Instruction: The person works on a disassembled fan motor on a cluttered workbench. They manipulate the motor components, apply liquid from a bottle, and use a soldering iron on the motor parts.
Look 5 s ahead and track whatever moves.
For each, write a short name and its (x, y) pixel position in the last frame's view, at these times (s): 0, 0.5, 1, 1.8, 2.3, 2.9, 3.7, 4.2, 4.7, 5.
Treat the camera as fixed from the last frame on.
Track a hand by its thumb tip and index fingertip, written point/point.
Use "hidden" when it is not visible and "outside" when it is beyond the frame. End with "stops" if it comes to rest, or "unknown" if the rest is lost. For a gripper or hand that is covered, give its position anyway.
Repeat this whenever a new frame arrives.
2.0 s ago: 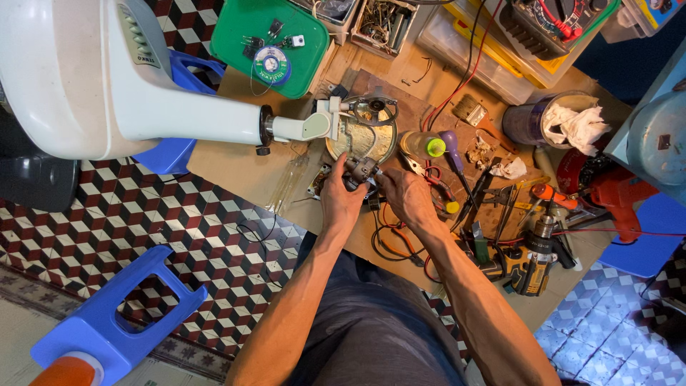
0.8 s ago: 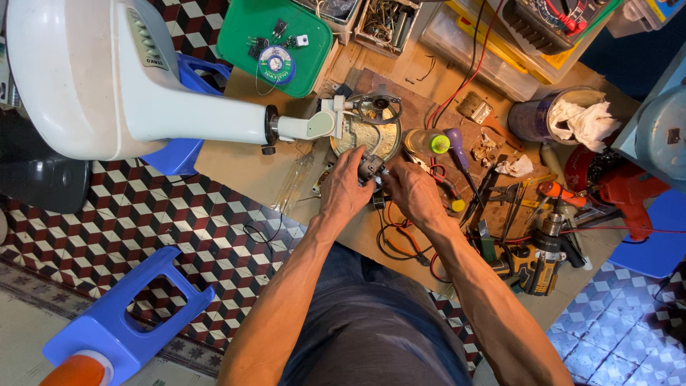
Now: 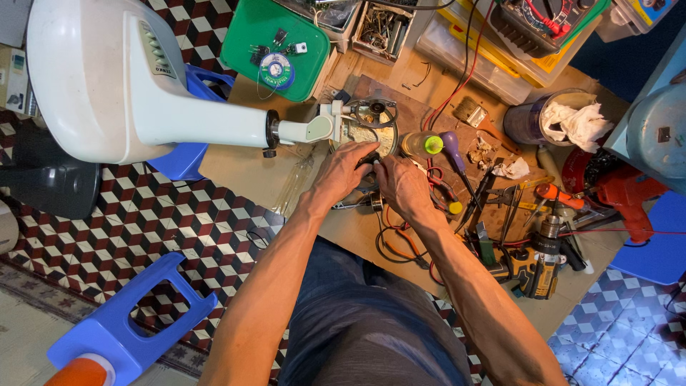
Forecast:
dark metal motor end cover with gearbox: (370, 162) (367, 159) (369, 158) (369, 164) (369, 161) (368, 160) (365, 160) (354, 149) stops
left hand: (369, 169)/(377, 143) (365, 166)/(375, 140) (366, 166)/(372, 142) (370, 171)/(372, 145) (368, 168)/(370, 144) (367, 169)/(368, 144) (361, 169)/(369, 145) (358, 160)/(360, 141) (359, 157)/(361, 133) (362, 164)/(361, 135)
right hand: (377, 168)/(387, 172) (373, 163)/(379, 172) (375, 164)/(380, 178) (378, 172)/(381, 177) (377, 167)/(381, 176) (377, 169)/(380, 175) (374, 168)/(381, 174) (378, 151)/(373, 167) (372, 156)/(374, 167) (384, 158)/(369, 174)

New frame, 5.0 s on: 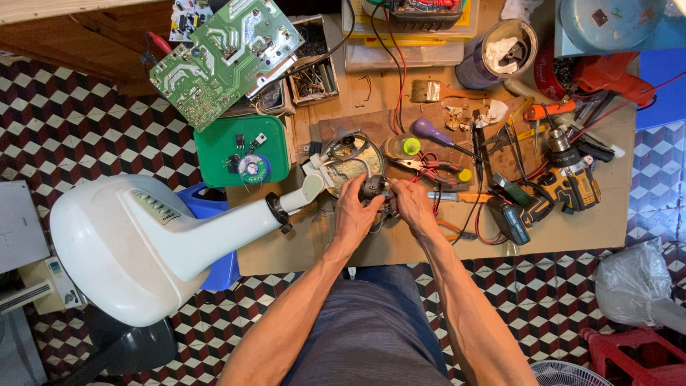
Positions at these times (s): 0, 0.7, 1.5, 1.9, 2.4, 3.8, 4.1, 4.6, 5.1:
motor rotor with steel shaft: hidden (392, 191) (389, 191) (389, 193) (389, 193) (390, 194) (394, 196) (409, 208) hidden
left hand: (382, 198)/(365, 174) (384, 203)/(356, 179) (384, 203)/(354, 176) (383, 204)/(354, 177) (385, 203)/(353, 176) (385, 207)/(353, 177) (386, 206)/(359, 178) (357, 185)/(352, 177) (351, 181)/(353, 179)
right hand: (396, 180)/(392, 199) (397, 181)/(394, 199) (394, 183)/(391, 200) (397, 180)/(394, 206) (399, 180)/(394, 203) (395, 183)/(393, 201) (417, 183)/(402, 201) (427, 214)/(417, 226) (383, 210)/(403, 170)

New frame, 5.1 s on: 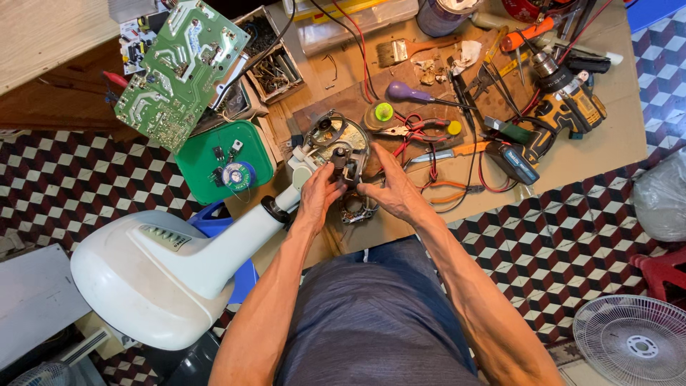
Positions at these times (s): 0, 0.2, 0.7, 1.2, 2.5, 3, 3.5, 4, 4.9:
motor rotor with steel shaft: hidden hidden hidden hidden hidden (385, 180) (396, 180) (400, 182) (393, 197)
left hand: (327, 167)/(334, 163) (329, 165)/(339, 163) (344, 161)/(333, 157) (340, 160)/(333, 157) (336, 159)/(335, 153) (331, 158)/(333, 156) (331, 155)/(338, 158) (327, 152)/(332, 156) (320, 174)/(316, 166)
right hand: (361, 189)/(376, 143) (354, 188)/(369, 145) (358, 184)/(367, 148) (354, 181)/(366, 144) (356, 180)/(370, 144) (385, 160)/(393, 143) (395, 195)/(399, 181) (401, 205)/(404, 192) (420, 224)/(422, 208)

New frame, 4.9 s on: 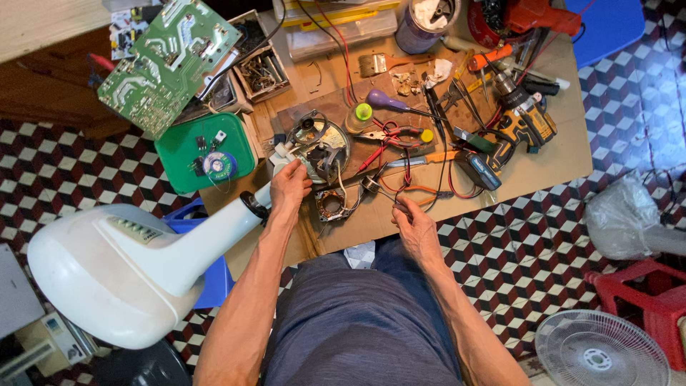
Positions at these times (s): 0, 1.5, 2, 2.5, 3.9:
motor rotor with steel shaft: (372, 184) (370, 189) (377, 181) (389, 189) (350, 173)
left hand: (303, 165)/(299, 160) (381, 208)/(365, 195) (384, 189)/(370, 181) (401, 191)/(380, 186) (340, 177)/(337, 174)
right hand: (396, 211)/(398, 199) (421, 183)/(416, 175) (458, 179)/(454, 169) (444, 178)/(437, 169) (449, 162)/(439, 157)

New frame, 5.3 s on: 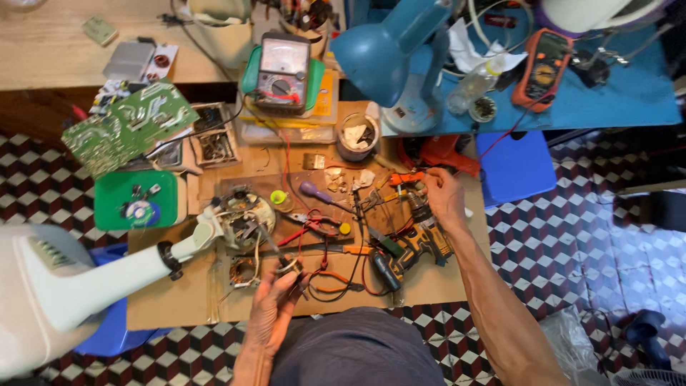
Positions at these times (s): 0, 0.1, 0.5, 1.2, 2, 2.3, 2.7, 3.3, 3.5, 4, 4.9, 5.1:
motor rotor with steel shaft: (286, 267) (286, 271) (284, 272) (356, 240) (360, 227) (349, 228) (341, 240) (326, 261) (308, 265) (285, 292) (270, 271) (270, 271)
small oil bottle with green cap: (281, 200) (281, 200) (281, 200) (281, 200) (281, 200) (281, 200) (281, 200) (281, 200) (281, 200) (281, 200) (284, 215) (283, 214)
clear plastic bottle with yellow cap: (474, 86) (474, 86) (474, 86) (502, 73) (492, 82) (489, 83) (500, 83) (493, 85) (491, 87) (491, 87) hidden hidden
left hand: (290, 275)/(290, 261) (288, 278)/(287, 264) (288, 278)/(285, 267) (356, 243)/(354, 234) (364, 229)/(361, 221) (351, 230)/(347, 223) (344, 241)/(341, 235) (326, 263)/(327, 255) (308, 267)/(309, 259) (291, 295)/(278, 282) (235, 182)/(237, 181) (238, 178)/(239, 185)
right hand: (428, 175)/(427, 171) (399, 193)/(399, 188) (360, 232)/(358, 218) (532, 58)/(550, 40) (516, 55)/(526, 48) (509, 51)/(521, 47) (511, 65)/(534, 39) (496, 73)/(549, 43) (495, 93)/(552, 62) (295, 209)/(301, 178) (262, 226)/(282, 206) (260, 223)/(285, 203)

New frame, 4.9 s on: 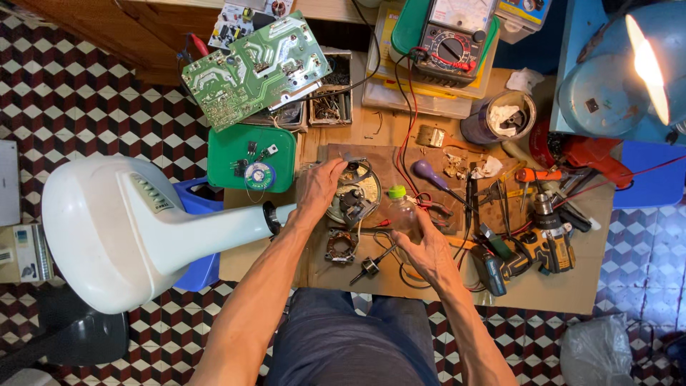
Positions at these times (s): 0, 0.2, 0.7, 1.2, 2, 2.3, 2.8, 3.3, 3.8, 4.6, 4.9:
small oil bottle with green cap: (402, 213) (396, 210) (388, 198) (388, 194) (380, 190) (380, 188) (380, 187) (382, 188) (380, 188) stops
left hand: (345, 164)/(342, 160) (344, 157)/(340, 162) (348, 154)/(340, 166) (348, 155)/(340, 169) (329, 184)/(326, 168) (331, 195)/(322, 173) stops
right hand: (395, 234)/(406, 208) (388, 227)/(406, 201) (387, 215)/(398, 198) (388, 210)/(395, 191) (376, 200)/(393, 202) (374, 196)/(391, 198) (374, 196)/(391, 200) (377, 197)/(399, 203) (375, 199)/(395, 204) (368, 199)/(392, 207) (367, 198)/(387, 207)

